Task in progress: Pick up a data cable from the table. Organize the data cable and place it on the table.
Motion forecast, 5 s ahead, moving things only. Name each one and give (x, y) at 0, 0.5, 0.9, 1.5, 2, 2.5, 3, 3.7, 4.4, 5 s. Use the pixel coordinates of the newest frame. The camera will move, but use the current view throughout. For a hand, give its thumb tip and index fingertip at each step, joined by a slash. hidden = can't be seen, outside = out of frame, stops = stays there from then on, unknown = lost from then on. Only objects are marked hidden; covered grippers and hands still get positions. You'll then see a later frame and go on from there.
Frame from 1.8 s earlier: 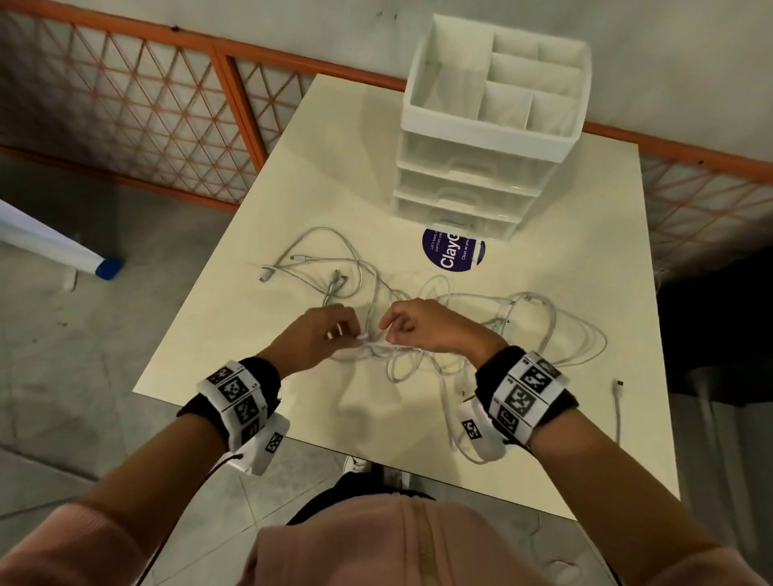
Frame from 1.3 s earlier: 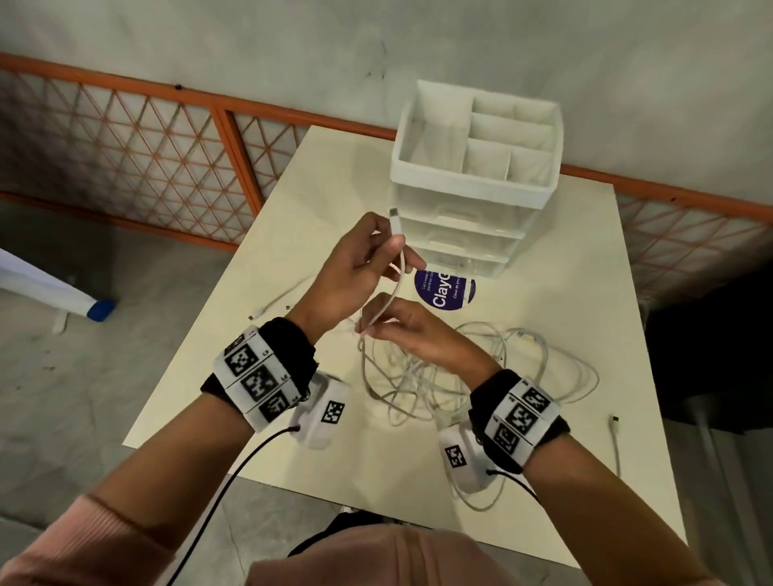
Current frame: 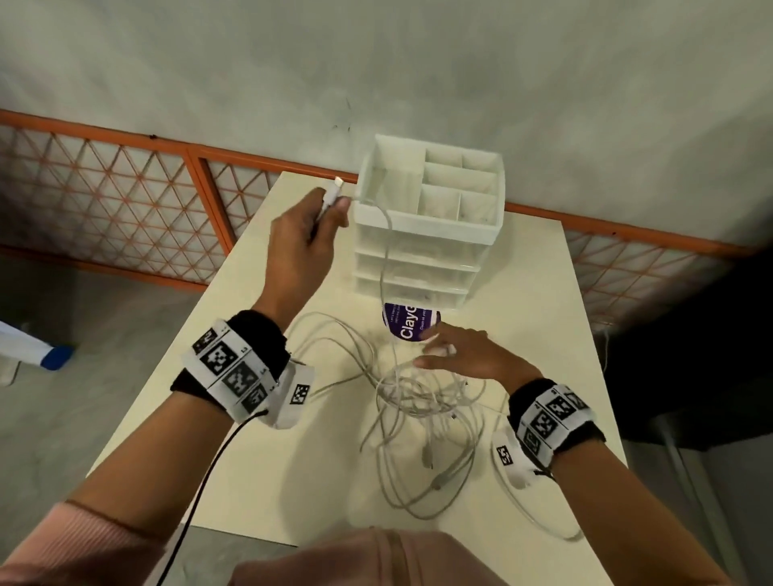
bunch of white data cables: (413, 399) (416, 403) (435, 371) (420, 405) (425, 397) (403, 409) (371, 410) (338, 396) (385, 388) (416, 405)
left hand: (339, 194)/(338, 225) (272, 215)/(284, 230) (437, 276)/(436, 219) (345, 202)/(333, 227) (346, 333)/(347, 344) (306, 484)/(304, 478) (236, 391)/(235, 415) (254, 375)/(259, 383) (336, 277)/(338, 277) (299, 246)/(315, 254)
right hand: (412, 359)/(418, 340) (423, 365)/(425, 371) (446, 285)/(436, 295) (471, 339)/(466, 356) (564, 258)/(542, 257) (527, 466)/(524, 477) (356, 364)/(346, 369) (296, 332)/(297, 330) (343, 285)/(349, 279) (396, 362)/(420, 377)

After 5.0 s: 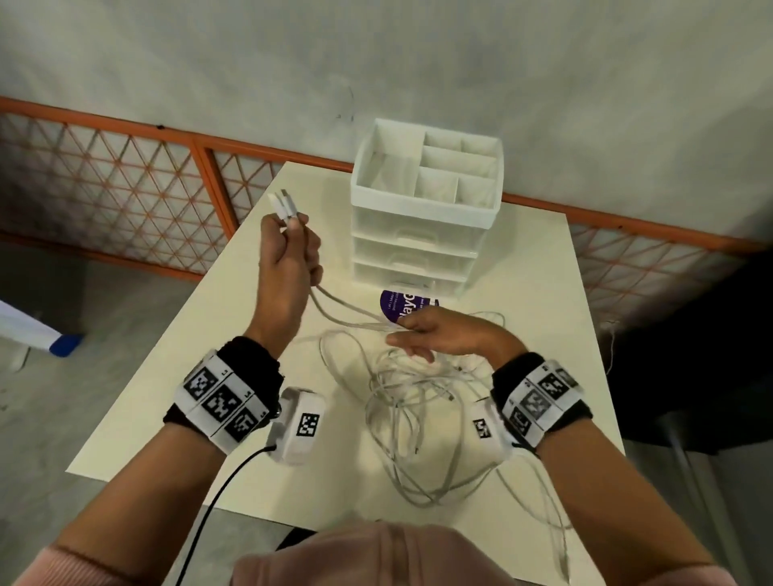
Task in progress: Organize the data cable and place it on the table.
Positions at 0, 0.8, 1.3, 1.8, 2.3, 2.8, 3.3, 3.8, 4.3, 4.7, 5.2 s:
bunch of white data cables: (405, 381) (420, 382) (439, 370) (428, 377) (428, 367) (436, 371) (434, 379) (425, 406) (421, 436) (412, 424) (417, 385)
left hand: (289, 217)/(304, 225) (381, 228)/(381, 249) (352, 304)/(319, 263) (437, 318)/(425, 337) (371, 246)/(357, 275) (334, 283)/(319, 312) (303, 292)/(289, 314) (307, 401)/(277, 403) (317, 498)/(282, 490) (309, 513)/(277, 500) (373, 373)/(357, 378)
right hand: (387, 340)/(411, 356) (445, 325)/(458, 339) (491, 306)/(490, 329) (450, 317)/(452, 328) (485, 299)/(481, 309) (494, 266)/(533, 272) (530, 257)/(563, 284) (520, 431)/(561, 446) (485, 431)/(500, 432) (423, 425)/(424, 417) (449, 258)/(454, 263)

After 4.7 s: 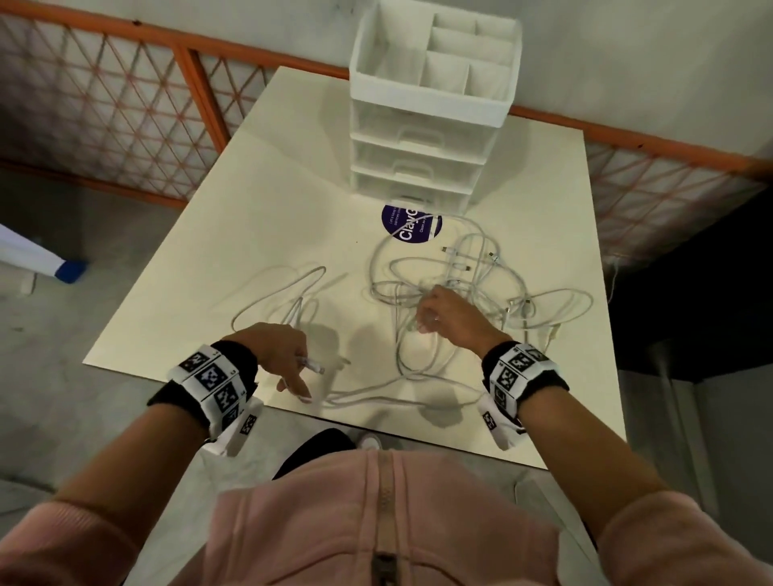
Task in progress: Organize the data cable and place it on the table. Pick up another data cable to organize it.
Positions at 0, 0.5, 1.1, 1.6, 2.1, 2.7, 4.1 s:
bunch of white data cables: (411, 326) (416, 277) (402, 254) (432, 268) (400, 266) (421, 271) (403, 269)
left hand: (313, 398)/(282, 386) (373, 266)/(356, 271) (376, 196)/(364, 223) (360, 198)/(339, 197) (391, 163)/(393, 189) (310, 116)/(330, 134) (286, 68)/(300, 109)
right hand: (422, 330)/(422, 323) (455, 141)/(460, 146) (418, 160)/(419, 167) (524, 67)/(526, 68) (382, 130)/(392, 136) (460, 244)/(456, 238) (399, 265)/(402, 265)

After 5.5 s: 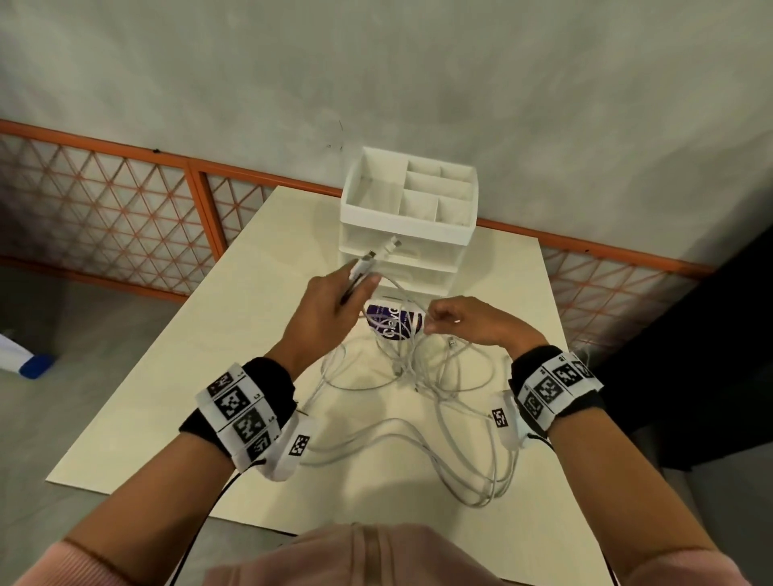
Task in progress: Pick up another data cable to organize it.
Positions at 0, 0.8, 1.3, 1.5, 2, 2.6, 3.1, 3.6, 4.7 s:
bunch of white data cables: (411, 375) (410, 365) (401, 368) (402, 366) (414, 368) (419, 374) (421, 370) (418, 371) (416, 414)
left hand: (374, 276)/(370, 295) (323, 243)/(318, 266) (361, 246)/(353, 268) (317, 236)/(321, 255) (322, 313)/(294, 272) (360, 261)/(357, 274) (342, 278)/(338, 291) (315, 276)/(312, 286) (358, 416)/(353, 415)
right hand: (425, 329)/(432, 332) (490, 336)/(482, 334) (398, 329)/(401, 329) (416, 335)/(420, 339) (443, 254)/(438, 266) (416, 307)/(433, 307) (476, 274)/(468, 283) (470, 280)/(496, 289) (518, 419)/(509, 420)

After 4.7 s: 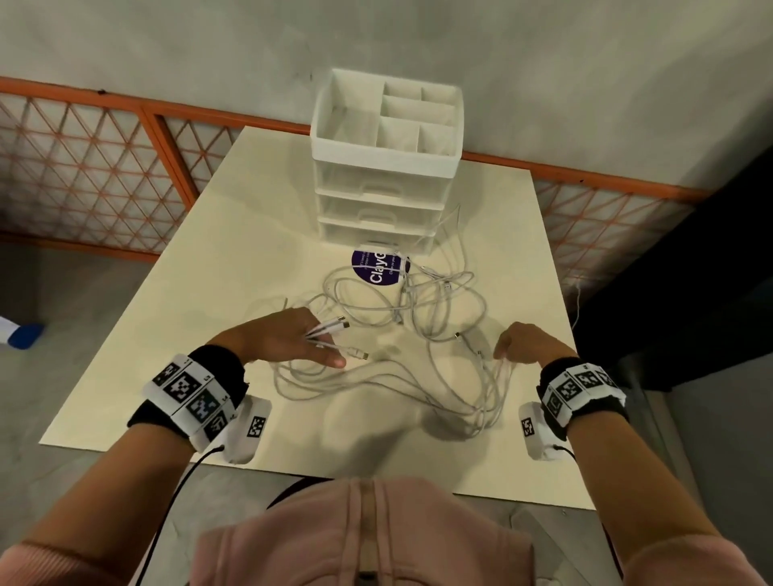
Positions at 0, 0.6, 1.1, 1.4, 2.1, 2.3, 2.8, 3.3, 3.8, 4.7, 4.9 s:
bunch of white data cables: (405, 356) (360, 360) (361, 357) (358, 359) (376, 355) (376, 356) (387, 350) (371, 347) (365, 341) (378, 338) (379, 341)
left hand: (345, 362)/(340, 362) (327, 312)/(305, 320) (332, 308)/(314, 315) (326, 306)/(307, 318) (345, 265)/(356, 274) (365, 288)/(373, 296) (328, 250)/(349, 267) (322, 234)/(351, 244) (209, 198)/(231, 221) (273, 240)/(271, 255) (284, 294)/(262, 300)
right hand: (508, 355)/(499, 357) (382, 313)/(361, 294) (384, 314)/(360, 308) (371, 293)/(359, 291) (378, 257)/(365, 275) (363, 247)/(367, 239) (420, 259)/(424, 270) (346, 268)/(344, 259) (406, 302)/(421, 311) (462, 280)/(463, 295) (454, 309)/(450, 328)

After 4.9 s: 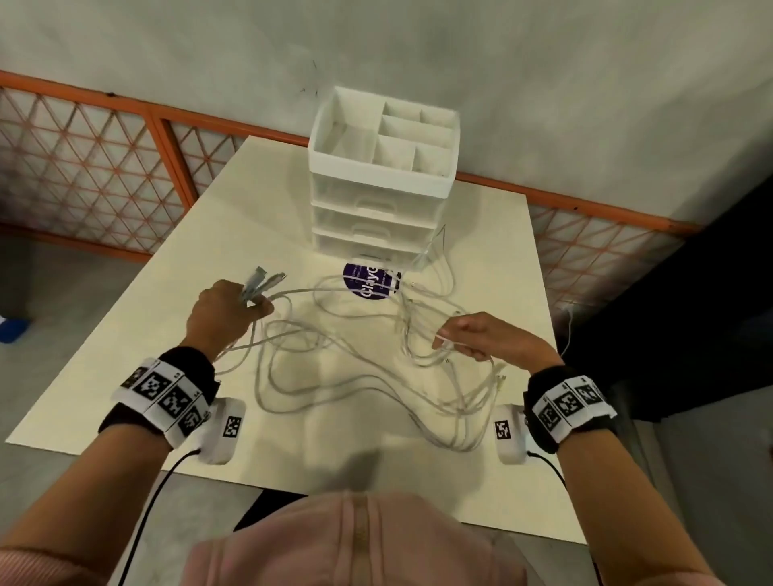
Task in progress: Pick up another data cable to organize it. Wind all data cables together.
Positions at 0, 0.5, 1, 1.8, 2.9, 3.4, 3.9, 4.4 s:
bunch of white data cables: (362, 356) (352, 378) (345, 368) (346, 376) (352, 374) (365, 372) (376, 365) (373, 368)
left hand: (271, 304)/(248, 308) (299, 302)/(294, 326) (304, 274)/(300, 294) (321, 258)/(327, 277) (272, 207)/(283, 229) (340, 255)/(326, 237) (352, 233)/(349, 254) (331, 273)/(330, 289)
right hand: (439, 328)/(435, 347) (446, 359)/(442, 357) (445, 305)/(446, 306) (336, 282)/(335, 308) (425, 312)/(440, 326) (426, 279)/(420, 280) (434, 324)/(431, 319) (495, 279)/(472, 277)

